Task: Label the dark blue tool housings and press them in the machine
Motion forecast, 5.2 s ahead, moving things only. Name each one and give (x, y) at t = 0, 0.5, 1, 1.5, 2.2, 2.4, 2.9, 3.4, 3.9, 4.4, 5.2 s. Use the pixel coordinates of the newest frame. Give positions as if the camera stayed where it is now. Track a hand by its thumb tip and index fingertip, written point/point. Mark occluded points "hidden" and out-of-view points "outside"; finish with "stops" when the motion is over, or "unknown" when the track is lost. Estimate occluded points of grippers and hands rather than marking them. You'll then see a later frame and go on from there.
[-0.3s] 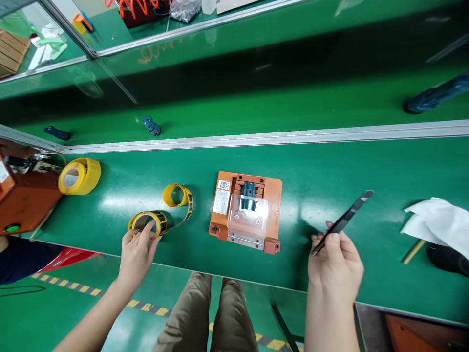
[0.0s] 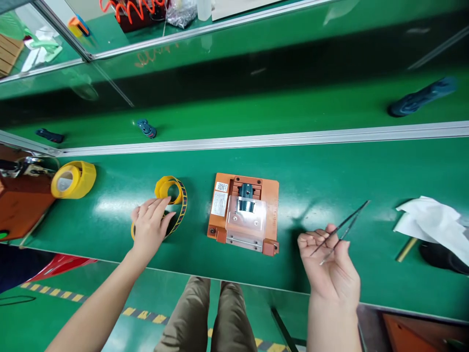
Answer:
black tweezers: (342, 230) (331, 236) (233, 198) (193, 187) (304, 193) (305, 195) (303, 195) (303, 195) (304, 196) (349, 209) (306, 212)
yellow roll of black labels: (160, 210) (162, 214) (159, 230) (156, 234) (155, 223) stops
clear hinged jig cover: (245, 219) (245, 219) (245, 219) (245, 219) (245, 219) (245, 219) (245, 219) (245, 219) (245, 219) (247, 220) (240, 261)
left hand: (172, 212)/(169, 200) (185, 183)/(182, 179) (172, 205)/(170, 200) (166, 212)/(166, 211) (190, 197)/(178, 181) (220, 228)/(221, 215) (244, 255)/(252, 236) (242, 252)/(253, 236) (240, 239)/(256, 217) (248, 228)/(243, 192) (221, 254)/(222, 235)
right hand: (345, 236)/(333, 229) (328, 238)/(321, 229) (212, 205)/(216, 196) (179, 197)/(185, 193) (273, 197)/(277, 197) (275, 199)/(277, 198) (271, 199)/(274, 200) (271, 200)/(274, 199) (271, 201)/(274, 200) (320, 207)/(320, 206) (266, 224)/(254, 212)

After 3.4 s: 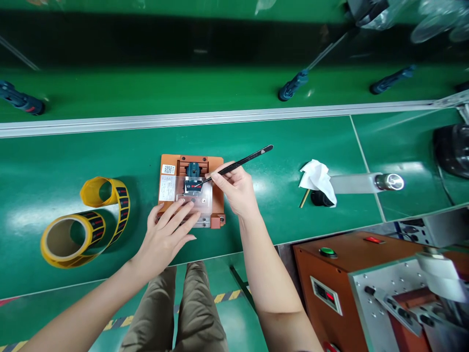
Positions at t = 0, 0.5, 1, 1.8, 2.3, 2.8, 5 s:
black tweezers: (237, 164) (238, 164) (271, 172) (244, 178) stops
clear hinged jig cover: (194, 200) (194, 200) (193, 199) (188, 242) stops
left hand: (191, 232)/(199, 213) (189, 220)/(200, 194) (194, 206)/(184, 170) (171, 240)/(167, 221) (173, 235)/(169, 211) (172, 233)/(165, 209) unknown
right hand: (211, 174)/(215, 173) (210, 175)/(215, 174) (252, 175)/(252, 174) (210, 199)/(199, 189) (201, 196)/(189, 189) (184, 196)/(197, 179) unknown

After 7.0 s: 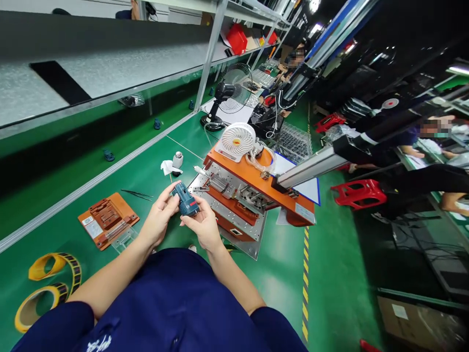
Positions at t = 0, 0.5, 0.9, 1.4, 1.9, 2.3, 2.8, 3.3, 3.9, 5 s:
dark blue tool housing: (185, 199) (210, 212) (210, 222) (204, 225) (206, 226) (207, 226) (206, 227) (206, 227) (210, 229) (232, 203)
left hand: (178, 195)/(179, 182) (216, 210)/(213, 208) (213, 230)/(210, 219) (206, 234)/(205, 222) (206, 235)/(205, 224) (207, 236)/(206, 224) (207, 237)/(204, 225) (206, 236)/(206, 225) (211, 236)/(207, 225) (234, 208)/(231, 199)
right hand: (180, 218)/(188, 198) (207, 223)/(212, 207) (214, 221)/(211, 216) (208, 222)/(205, 220) (208, 224)/(206, 222) (209, 224)/(207, 222) (208, 226)/(206, 223) (208, 228)/(207, 224) (211, 230)/(211, 225) (250, 203)/(252, 200)

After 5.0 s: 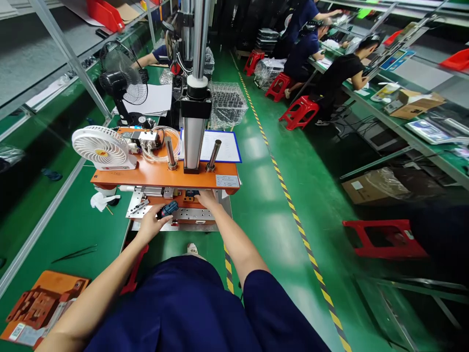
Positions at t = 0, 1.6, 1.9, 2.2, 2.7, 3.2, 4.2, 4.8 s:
dark blue tool housing: (192, 194) hidden (109, 277) outside outside outside stops
dark blue tool housing: outside outside outside outside outside outside (10, 339) (29, 317)
clear hinged jig cover: (76, 323) (76, 323) (76, 323) (76, 323) (76, 323) (76, 323) hidden (91, 316)
left hand: (170, 215)/(167, 205) (130, 238)/(133, 234) (118, 290)/(120, 268) outside outside outside (13, 334)/(39, 314) (72, 330)/(69, 340)

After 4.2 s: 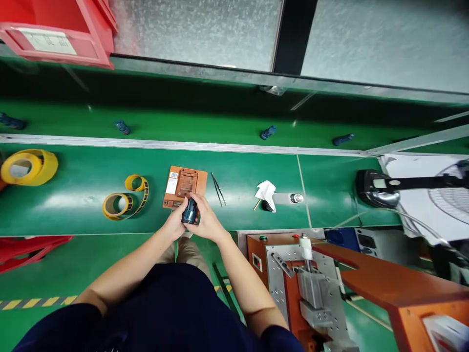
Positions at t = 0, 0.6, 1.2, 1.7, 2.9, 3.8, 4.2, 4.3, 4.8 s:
dark blue tool housing: (190, 210) (187, 183) stops
black tweezers: (218, 189) (218, 189) (217, 189) (220, 191) (168, 175) (211, 178) stops
clear hinged jig cover: hidden (181, 219) (187, 195) stops
left hand: (187, 197)/(195, 203) (179, 222)/(171, 215) (174, 192)/(181, 189) (151, 186)/(150, 181) (146, 192)/(145, 194) (171, 195)/(169, 188) (183, 210)/(188, 200) stops
right hand: (186, 223)/(189, 193) (183, 194)/(185, 172) (216, 194)/(222, 190) (221, 197)/(223, 198) (157, 180)/(160, 178) (198, 180)/(201, 181) stops

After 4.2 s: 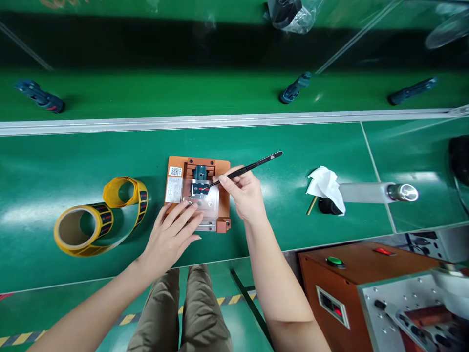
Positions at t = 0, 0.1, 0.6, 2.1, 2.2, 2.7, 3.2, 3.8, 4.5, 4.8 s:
black tweezers: (246, 169) (246, 169) (247, 169) (253, 187) (253, 187) (253, 187) (253, 187) (253, 187) hidden hidden
clear hinged jig cover: (200, 203) (200, 203) (200, 203) (198, 245) (194, 246) (194, 246) (194, 246) (194, 246) (194, 246) hidden
left hand: (195, 232)/(202, 215) (194, 232)/(203, 215) (195, 229)/(204, 209) (189, 266)/(198, 255) (184, 254)/(190, 239) (182, 242)/(187, 227) (180, 241)/(186, 226) unknown
right hand: (219, 176)/(224, 177) (219, 177)/(224, 177) (220, 178)/(224, 177) (240, 194)/(235, 182) (224, 200)/(211, 190) (207, 199)/(195, 193) (190, 199)/(204, 183) unknown

